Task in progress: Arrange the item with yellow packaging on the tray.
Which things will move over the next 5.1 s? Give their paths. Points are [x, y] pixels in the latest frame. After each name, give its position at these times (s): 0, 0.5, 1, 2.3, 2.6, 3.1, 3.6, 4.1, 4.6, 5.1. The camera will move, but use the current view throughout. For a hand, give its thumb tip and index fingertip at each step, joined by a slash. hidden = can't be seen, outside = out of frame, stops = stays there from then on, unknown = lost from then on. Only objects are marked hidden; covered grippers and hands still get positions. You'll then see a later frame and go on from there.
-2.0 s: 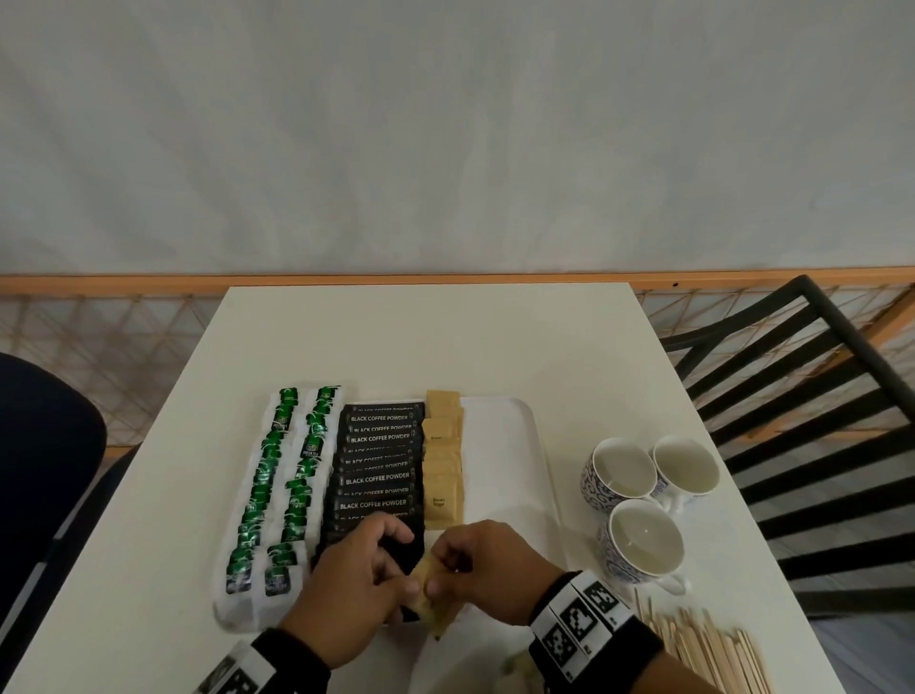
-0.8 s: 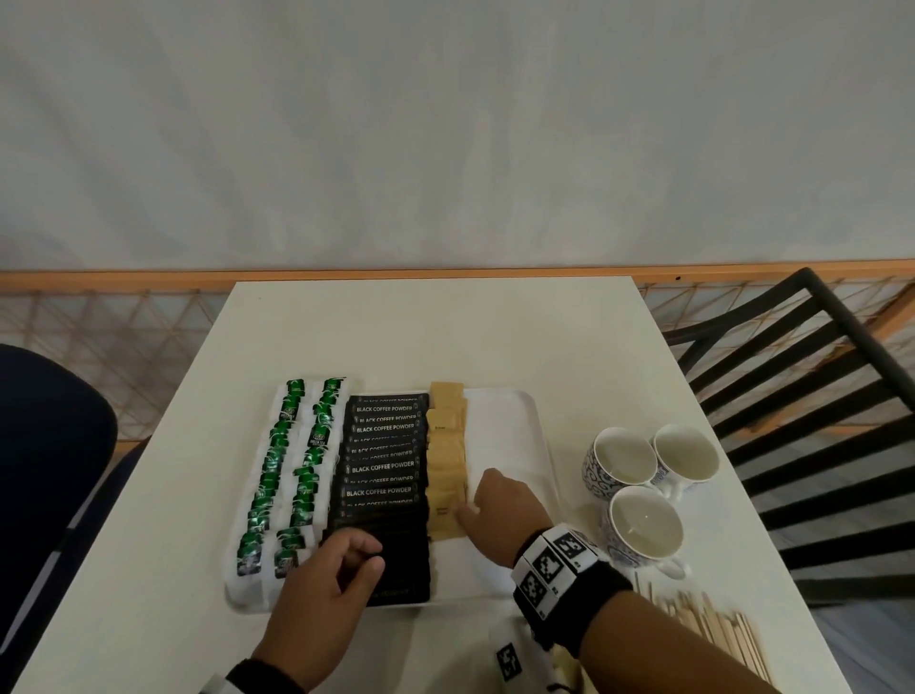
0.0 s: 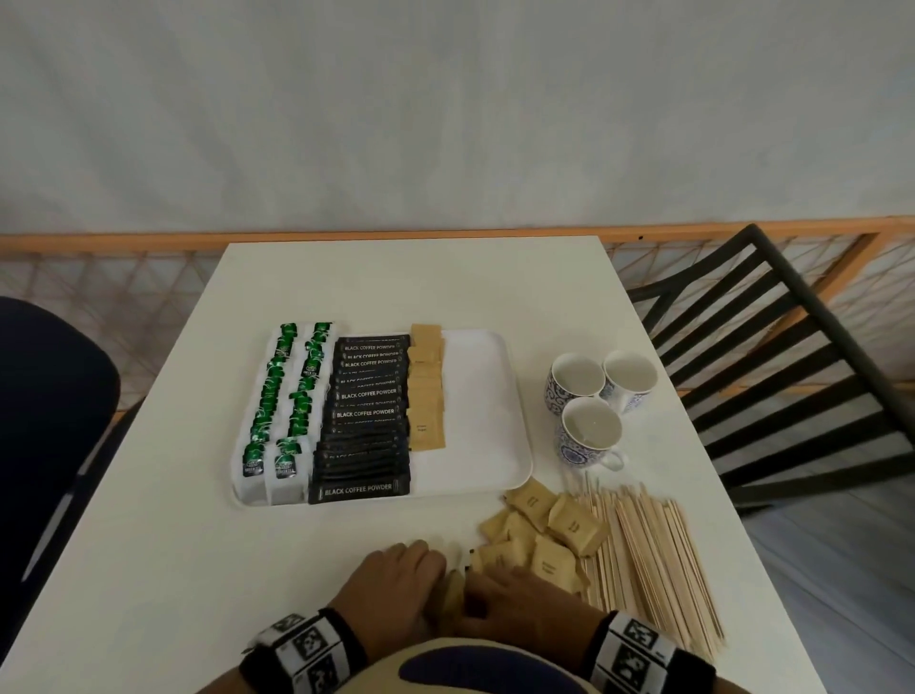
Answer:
yellow-brown sugar sachet: hidden hidden [439, 579] [423, 459] [430, 463] [441, 434] [423, 438] [422, 421] [422, 421] hidden
yellow-brown sugar sachet: hidden hidden hidden [412, 505] [410, 509] [383, 441] [377, 436] [406, 462] [417, 458] [426, 462]
left hand: [433, 651]/[424, 609] [450, 624]/[442, 544] [428, 596]/[419, 560] [416, 471]/[405, 485] [423, 481]/[406, 488] [369, 448]/[372, 418] [359, 442]/[360, 414] [396, 456]/[408, 425] [398, 444]/[399, 450] [382, 446]/[389, 439]
right hand: [469, 643]/[443, 612] [472, 644]/[461, 619] [444, 591]/[418, 538] [433, 447]/[435, 457] [423, 480]/[422, 462] [432, 442]/[456, 442] [422, 438]/[440, 424] [410, 466]/[408, 456] [415, 459]/[432, 458] [432, 449]/[445, 459]

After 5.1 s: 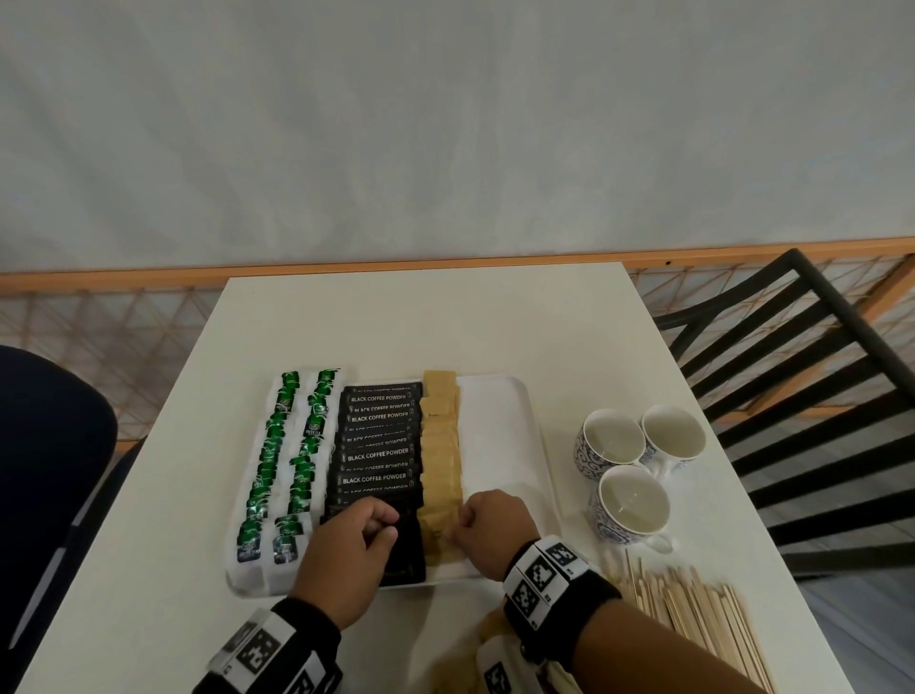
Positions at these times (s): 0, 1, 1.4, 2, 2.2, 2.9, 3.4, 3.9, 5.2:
yellow-brown sugar sachet: hidden hidden hidden hidden hidden [438, 554] [450, 532] [428, 544] [446, 554]
yellow-brown sugar sachet: hidden hidden hidden hidden hidden [407, 585] [416, 579] [403, 587] [401, 537]
left hand: [394, 529]/[402, 525] outside/[448, 678] outside/[451, 686] outside/[433, 673] outside/[448, 662] [402, 559]/[428, 570] [422, 562]/[428, 577] [407, 531]/[419, 563] [383, 557]/[384, 506]
right hand: [449, 524]/[464, 538] [490, 672]/[476, 638] [468, 692]/[464, 641] outside/[458, 635] outside/[452, 634] [463, 568]/[448, 538] [454, 526]/[467, 523] [437, 580]/[411, 511] [445, 527]/[463, 498]

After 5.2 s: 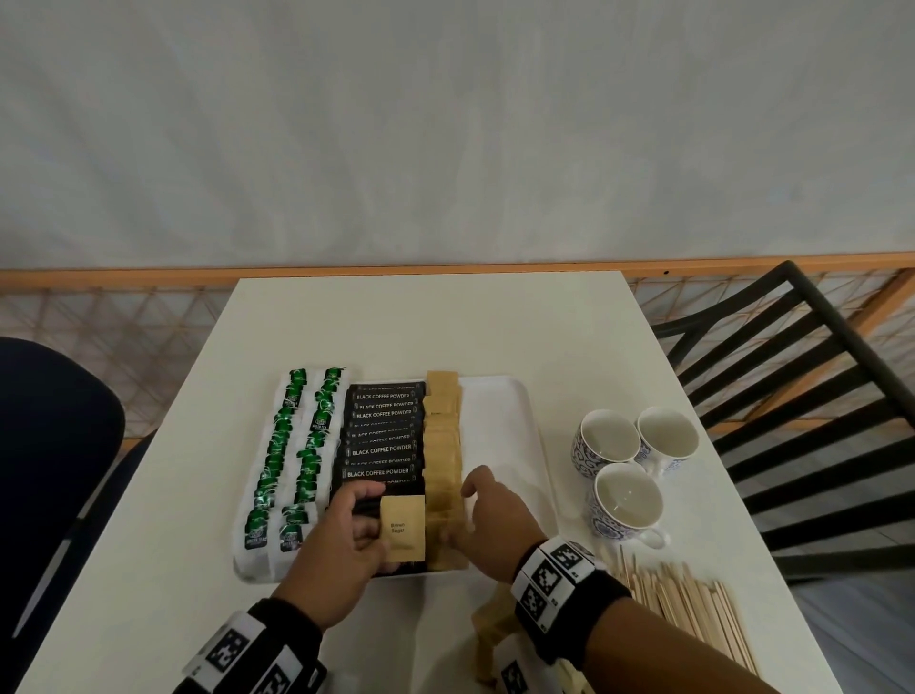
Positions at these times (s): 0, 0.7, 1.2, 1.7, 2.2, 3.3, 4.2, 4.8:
yellow-brown sugar sachet: [403, 528] [484, 507] [466, 527] [445, 537] [443, 524] hidden hidden hidden
yellow-brown sugar sachet: hidden hidden hidden hidden hidden [511, 605] [469, 542] [485, 393]
left hand: [386, 546]/[388, 497] [432, 599]/[432, 596] [423, 584]/[439, 582] [403, 593]/[431, 569] [420, 582]/[446, 579] [519, 634]/[505, 587] [456, 543]/[436, 559] [439, 455]/[442, 406]
right hand: [446, 519]/[463, 493] [486, 508]/[497, 512] [472, 529]/[484, 535] [449, 539]/[469, 526] [457, 493]/[459, 496] [524, 614]/[524, 577] [477, 509]/[472, 525] [494, 391]/[495, 391]

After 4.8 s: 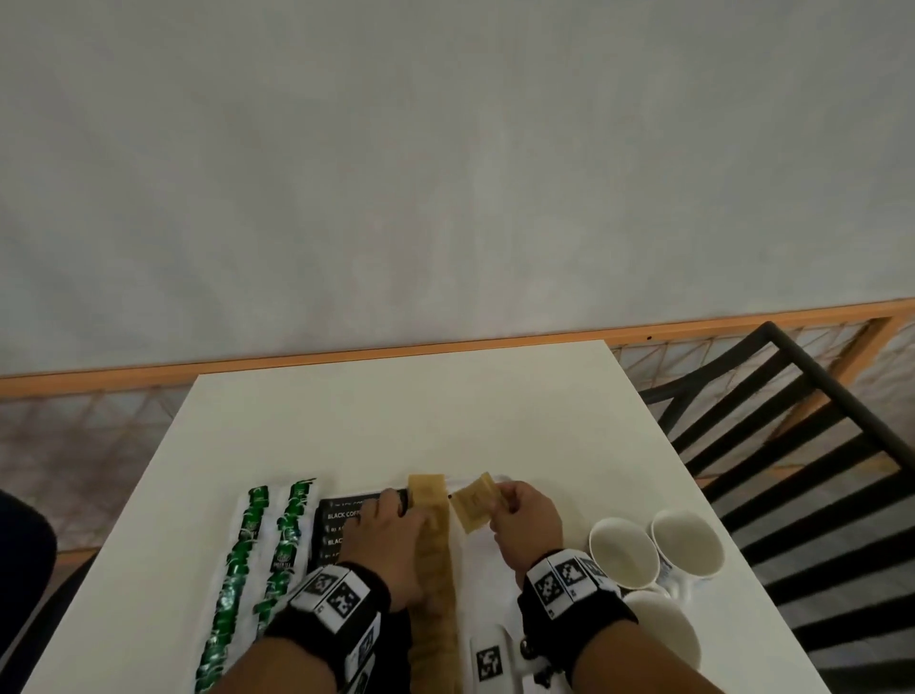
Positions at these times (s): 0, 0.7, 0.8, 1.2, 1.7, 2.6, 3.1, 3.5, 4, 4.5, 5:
yellow-brown sugar sachet: [475, 502] [438, 519] [434, 522] [428, 526] stops
yellow-brown sugar sachet: hidden hidden hidden hidden hidden hidden hidden hidden outside outside [486, 603]
left hand: [427, 591]/[427, 523] [432, 600]/[422, 527] [440, 596]/[419, 525] [446, 653]/[451, 619] [448, 662]/[445, 621] [438, 655]/[436, 612] [424, 672]/[444, 618] outside outside outside [439, 687]/[424, 591]
right hand: [486, 500]/[486, 502] [454, 512]/[447, 508] [449, 513]/[443, 510] [440, 515]/[441, 517] [441, 512]/[439, 506] [454, 530]/[449, 525] [467, 536]/[461, 539] outside outside outside [490, 603]/[501, 608]

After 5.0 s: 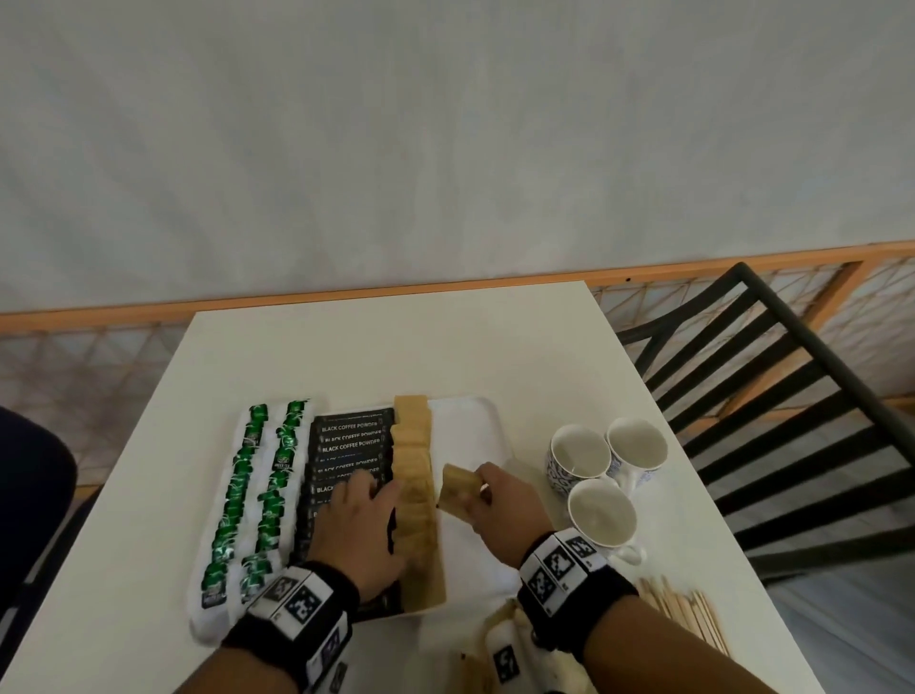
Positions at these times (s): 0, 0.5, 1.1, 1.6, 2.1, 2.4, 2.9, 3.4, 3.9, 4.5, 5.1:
yellow-brown sugar sachet: [459, 491] [446, 467] [441, 478] [433, 486] [421, 494] [432, 497] [434, 495] [437, 498] [441, 493] [437, 487] [426, 492]
left hand: [418, 553]/[406, 483] [423, 574]/[407, 498] [429, 573]/[410, 492] [428, 572]/[414, 501] [429, 565]/[415, 500] [433, 561]/[412, 495] [376, 481]/[380, 484] [394, 473]/[396, 483] [400, 469]/[402, 475] stops
right hand: [463, 491]/[472, 494] [460, 454]/[459, 460] [456, 469]/[460, 475] [447, 476]/[448, 480] [435, 491]/[436, 494] [444, 491]/[444, 496] [452, 497]/[450, 499] [459, 499]/[453, 502] [465, 492]/[458, 493] [465, 488]/[448, 483] [448, 483]/[445, 485]

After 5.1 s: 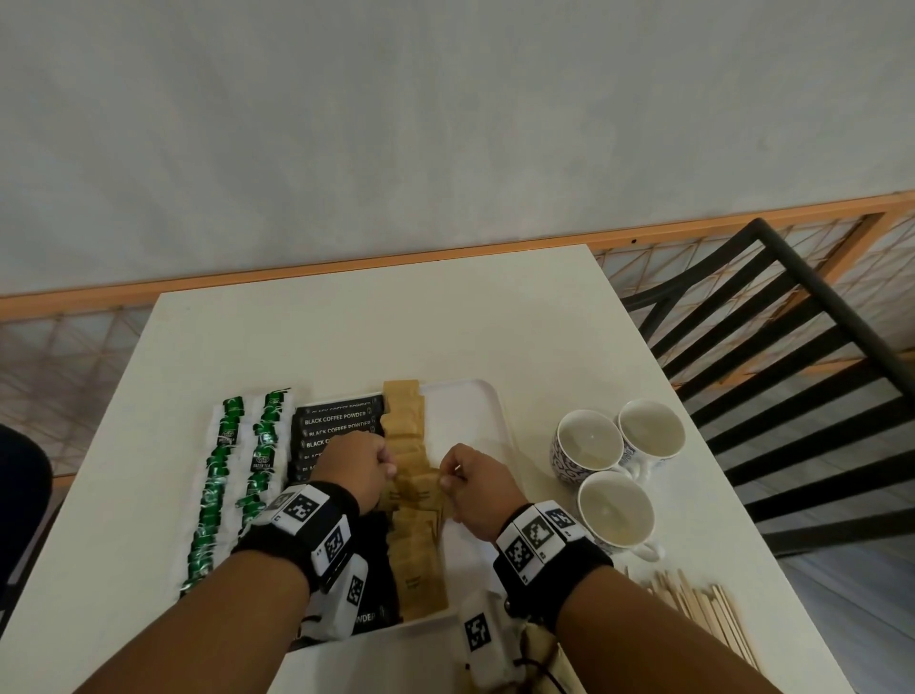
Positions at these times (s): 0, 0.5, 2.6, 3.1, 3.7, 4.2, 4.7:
yellow-brown sugar sachet: hidden hidden outside hidden hidden [417, 486] [419, 571]
left hand: [391, 463]/[392, 468] [399, 457]/[400, 463] outside unknown
right hand: [446, 477]/[443, 482] [444, 479]/[441, 481] outside/[476, 653] unknown

